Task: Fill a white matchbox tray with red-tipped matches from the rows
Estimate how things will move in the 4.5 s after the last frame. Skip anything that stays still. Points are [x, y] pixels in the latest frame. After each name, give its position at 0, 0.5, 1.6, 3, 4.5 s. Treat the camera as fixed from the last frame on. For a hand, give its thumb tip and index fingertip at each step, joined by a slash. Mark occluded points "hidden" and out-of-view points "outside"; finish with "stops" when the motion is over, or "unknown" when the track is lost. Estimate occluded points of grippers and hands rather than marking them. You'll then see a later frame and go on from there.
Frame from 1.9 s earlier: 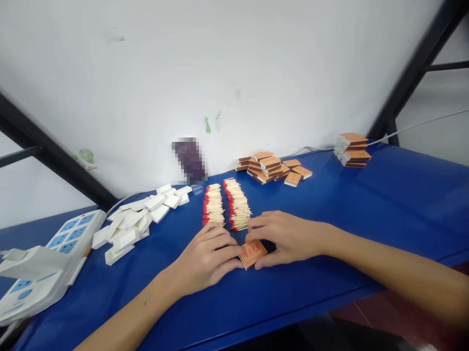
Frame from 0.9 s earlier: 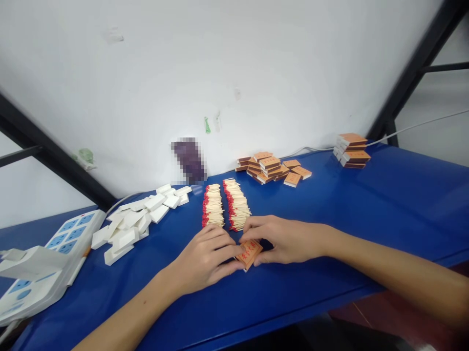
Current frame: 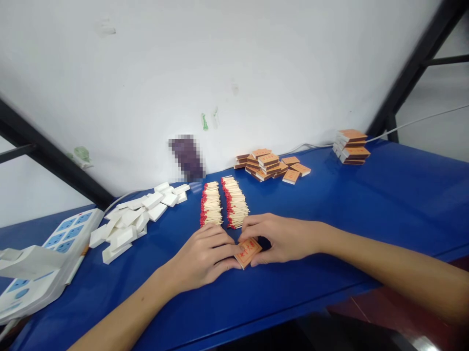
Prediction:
orange matchbox: [247, 252] [247, 254] [359, 141] [358, 146] [359, 147]
left hand: [241, 263]/[245, 254] [236, 268]/[244, 258] [179, 204]/[180, 196] [180, 206]/[187, 199] [268, 294]/[248, 289]
right hand: [254, 269]/[246, 251] [251, 270]/[241, 253] [361, 146]/[355, 143] [358, 152]/[359, 139] [250, 228]/[242, 228]

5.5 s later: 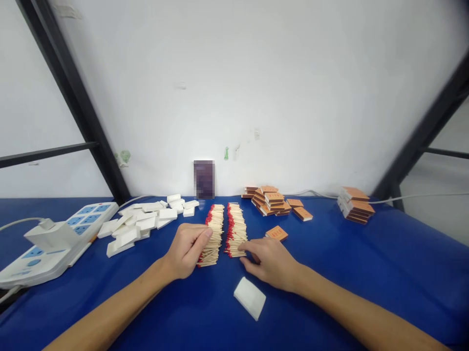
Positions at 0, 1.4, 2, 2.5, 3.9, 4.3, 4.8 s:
left hand: [209, 230]/[194, 250] [239, 304]/[251, 283] [235, 280]/[234, 267] [227, 254]/[226, 255] [227, 257]/[227, 260] [230, 258]/[228, 261] [229, 259]/[232, 259]
right hand: [245, 258]/[240, 255] [245, 259]/[244, 261] [245, 260]/[245, 261] [246, 259]/[244, 262] [252, 256]/[247, 260] [253, 259]/[252, 261] [252, 258]/[247, 260]

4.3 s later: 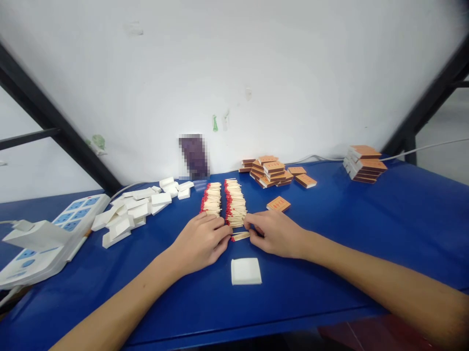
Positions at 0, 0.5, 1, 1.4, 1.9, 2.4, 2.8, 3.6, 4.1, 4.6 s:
left hand: [229, 235]/[229, 238] [229, 236]/[233, 236] [226, 242]/[240, 238] [226, 244]/[243, 239] [227, 243]/[242, 238] [226, 235]/[234, 232] [223, 232]/[230, 227] [225, 234]/[233, 230] stops
right hand: [255, 233]/[254, 235] [253, 232]/[248, 235] [249, 233]/[249, 237] [249, 234]/[249, 237] [249, 235]/[249, 238] [249, 235]/[248, 238] [247, 237]/[249, 239] [248, 241]/[249, 244] [247, 234]/[242, 233] [247, 235]/[241, 233]

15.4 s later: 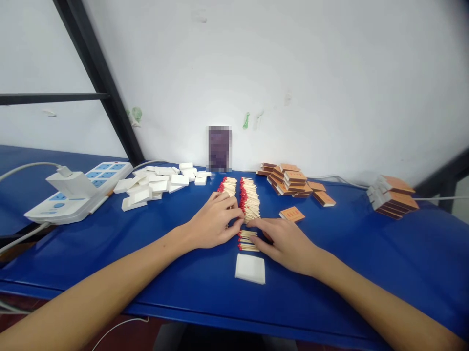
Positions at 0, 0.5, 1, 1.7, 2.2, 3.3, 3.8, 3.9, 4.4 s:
left hand: [242, 219]/[242, 222] [241, 219]/[240, 222] [241, 219]/[241, 222] [242, 219]/[241, 222] [241, 225]/[241, 229] [245, 240]/[241, 243] [247, 244]/[242, 243] [246, 243]/[241, 243] [248, 243]/[240, 239]
right hand: [252, 236]/[246, 228] [253, 232]/[246, 230] [252, 234]/[247, 227] [252, 232]/[247, 227] [256, 237]/[255, 239] [252, 246]/[254, 245] [252, 244]/[254, 244] stops

